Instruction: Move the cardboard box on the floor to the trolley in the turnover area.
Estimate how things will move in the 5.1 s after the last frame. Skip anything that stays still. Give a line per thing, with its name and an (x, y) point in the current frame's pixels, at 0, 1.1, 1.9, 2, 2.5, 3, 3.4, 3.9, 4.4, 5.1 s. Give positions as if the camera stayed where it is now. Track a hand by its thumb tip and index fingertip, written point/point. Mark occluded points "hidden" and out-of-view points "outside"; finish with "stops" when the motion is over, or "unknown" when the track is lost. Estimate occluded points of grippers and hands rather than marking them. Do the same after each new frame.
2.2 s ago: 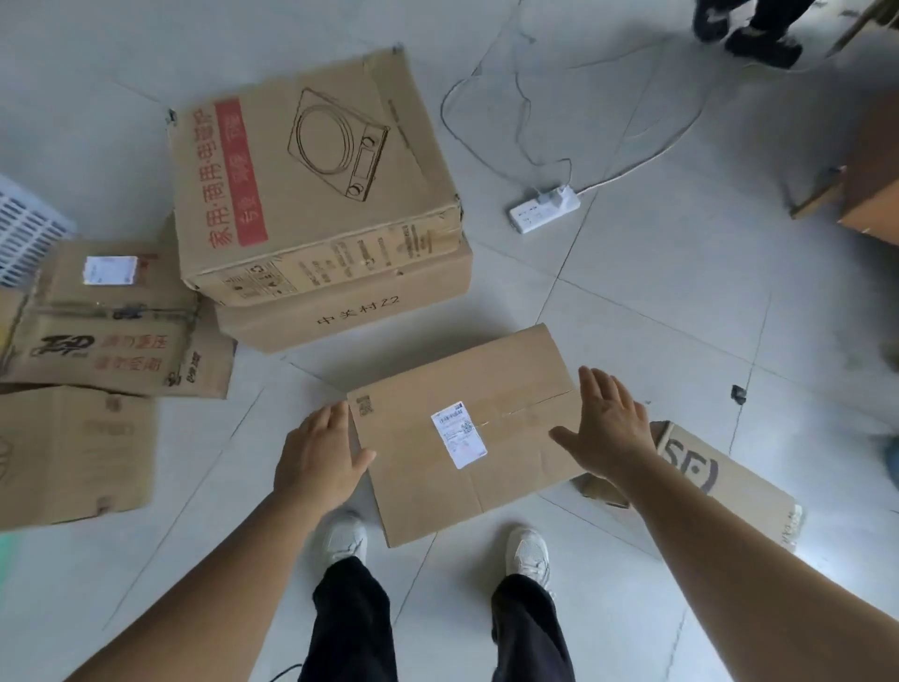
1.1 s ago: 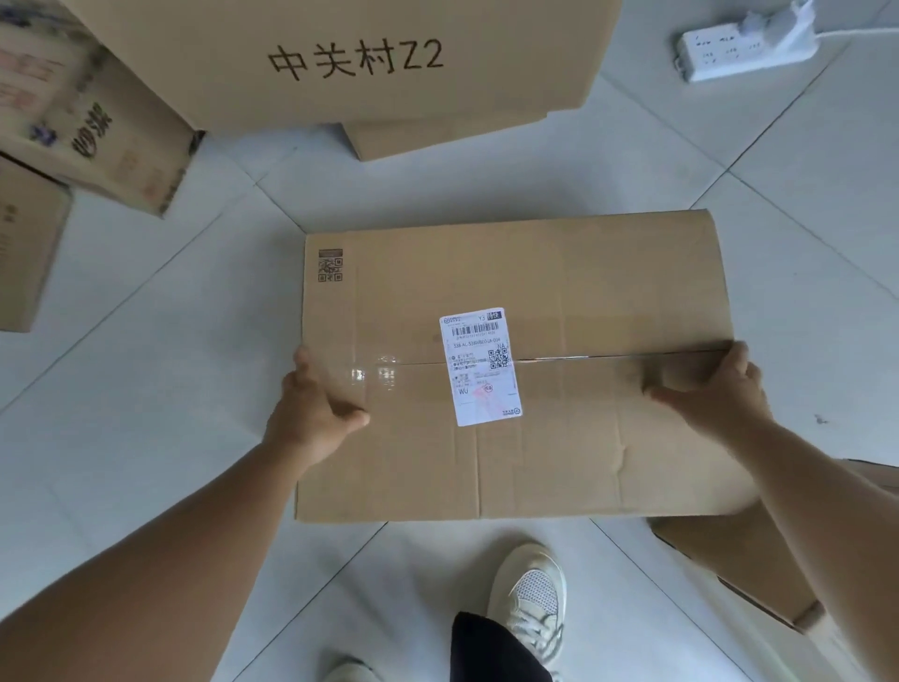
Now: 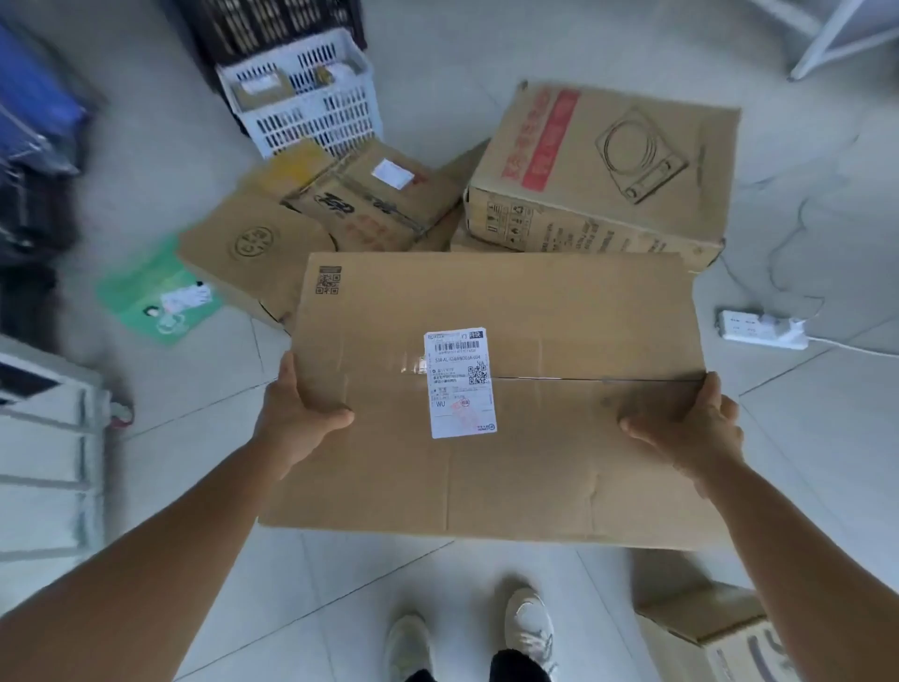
cardboard box with white label and QR code: (494, 391) outside hidden hidden hidden hidden outside outside outside outside
right hand: (618, 416)/(696, 378) outside unknown

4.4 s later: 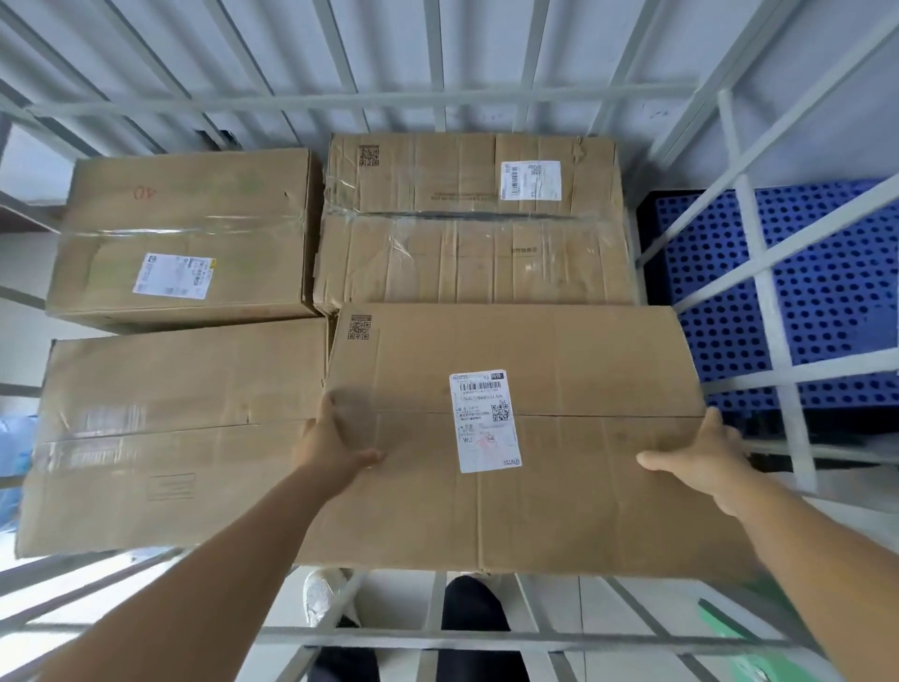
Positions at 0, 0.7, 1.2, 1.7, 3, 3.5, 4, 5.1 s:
left hand: (384, 459)/(331, 393) (394, 472)/(348, 420) (407, 453)/(384, 387) (422, 425)/(405, 309) unknown
right hand: (637, 457)/(716, 407) (601, 451)/(657, 401) (569, 445)/(597, 373) (553, 456)/(621, 342) unknown

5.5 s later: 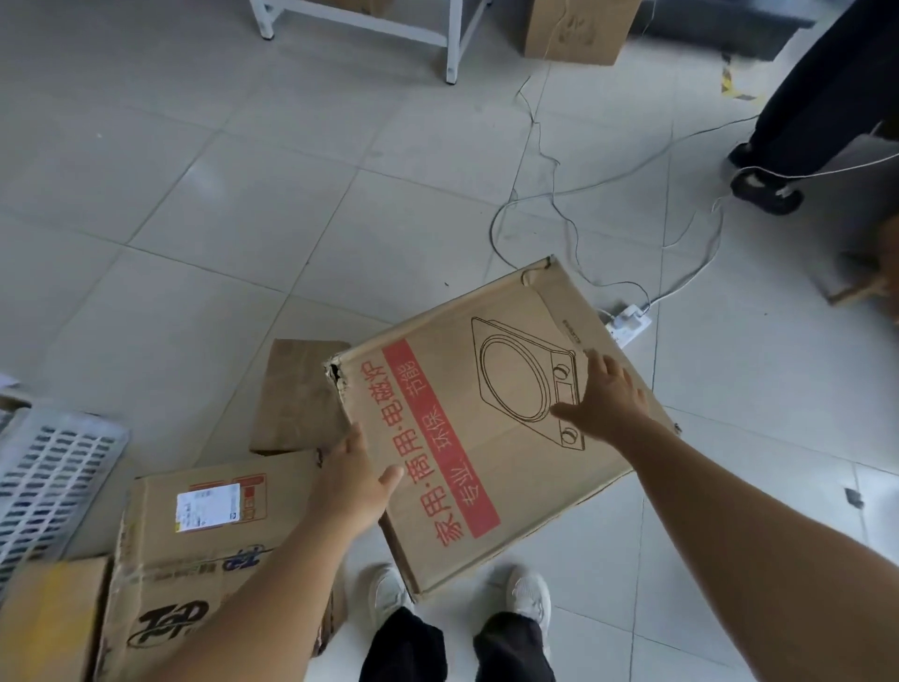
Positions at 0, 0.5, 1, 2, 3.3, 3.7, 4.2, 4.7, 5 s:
induction cooker box with red stripe: (492, 415) (503, 409) (505, 410) outside hidden hidden hidden hidden hidden
left hand: (400, 460)/(352, 418) (427, 482)/(376, 464) (436, 478)/(391, 454) unknown
right hand: (548, 405)/(596, 344) (578, 387)/(610, 326) (583, 391)/(598, 333) outside/(274, 479) unknown

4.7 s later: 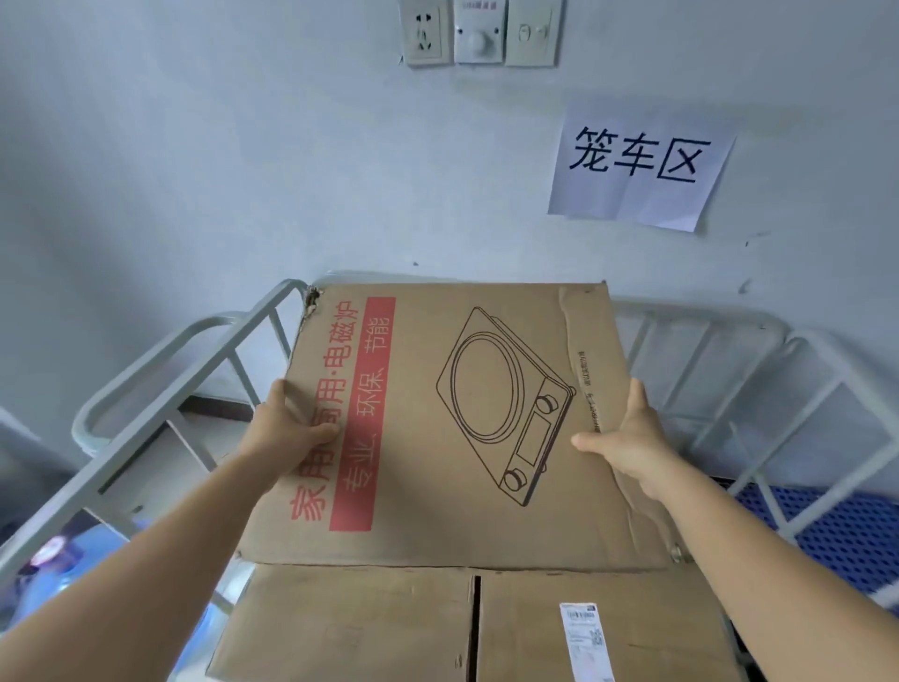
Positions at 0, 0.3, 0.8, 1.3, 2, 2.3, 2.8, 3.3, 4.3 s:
induction cooker box with red stripe: (461, 422) (413, 421) (386, 427) (391, 432) (395, 424) (383, 425) (383, 425) (383, 425) hidden
left hand: (339, 428)/(297, 388) (314, 413)/(279, 377) (307, 413)/(290, 388) (325, 427)/(313, 397) (337, 433)/(324, 405) (358, 426)/(351, 388) (413, 422)/(414, 371) (495, 533)/(524, 455) unknown
right hand: (570, 438)/(642, 379) (500, 435)/(560, 387) (447, 439)/(500, 406) (443, 447)/(485, 414) (434, 437)/(473, 410) (417, 433)/(447, 393) (452, 447)/(487, 394) (544, 596)/(635, 540) unknown

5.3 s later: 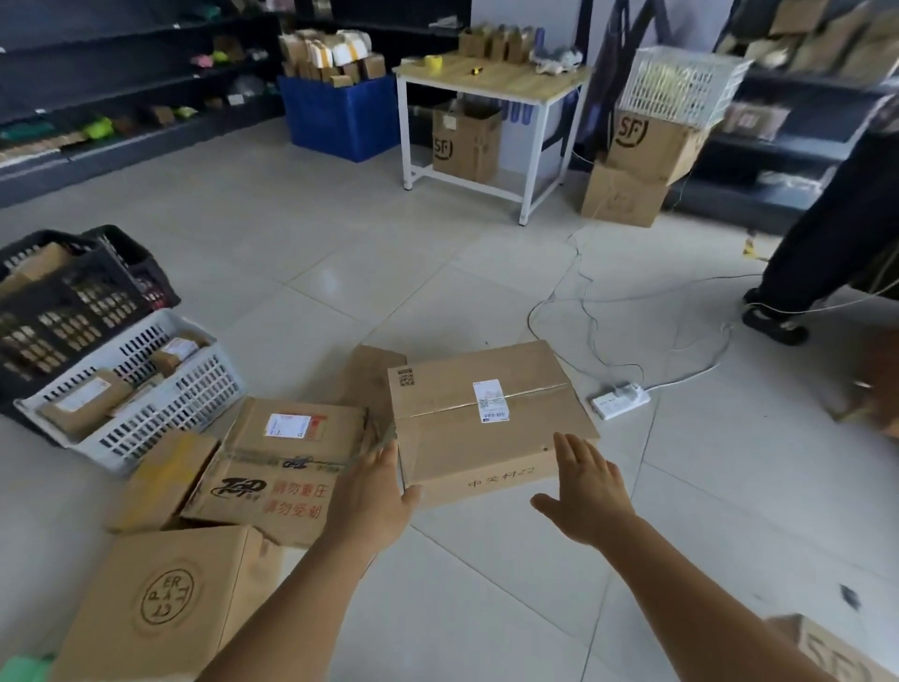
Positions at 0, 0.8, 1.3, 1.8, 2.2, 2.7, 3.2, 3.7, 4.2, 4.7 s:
cardboard box with white label, QR code and small dent: (489, 411) (489, 411) (492, 410) (484, 409) (454, 396) (358, 406) (116, 525) outside hidden hidden
left hand: (418, 475)/(391, 429) (435, 392)/(410, 371) (428, 425)/(391, 409) (424, 430)/(380, 414) (388, 434)/(349, 421) (261, 485)/(163, 499) outside unknown
right hand: (529, 486)/(560, 422) (546, 377)/(561, 348) (544, 405)/(567, 385) (545, 401)/(562, 377) (522, 375)/(536, 346) (451, 361)/(459, 321) (258, 391)/(258, 321) outside unknown

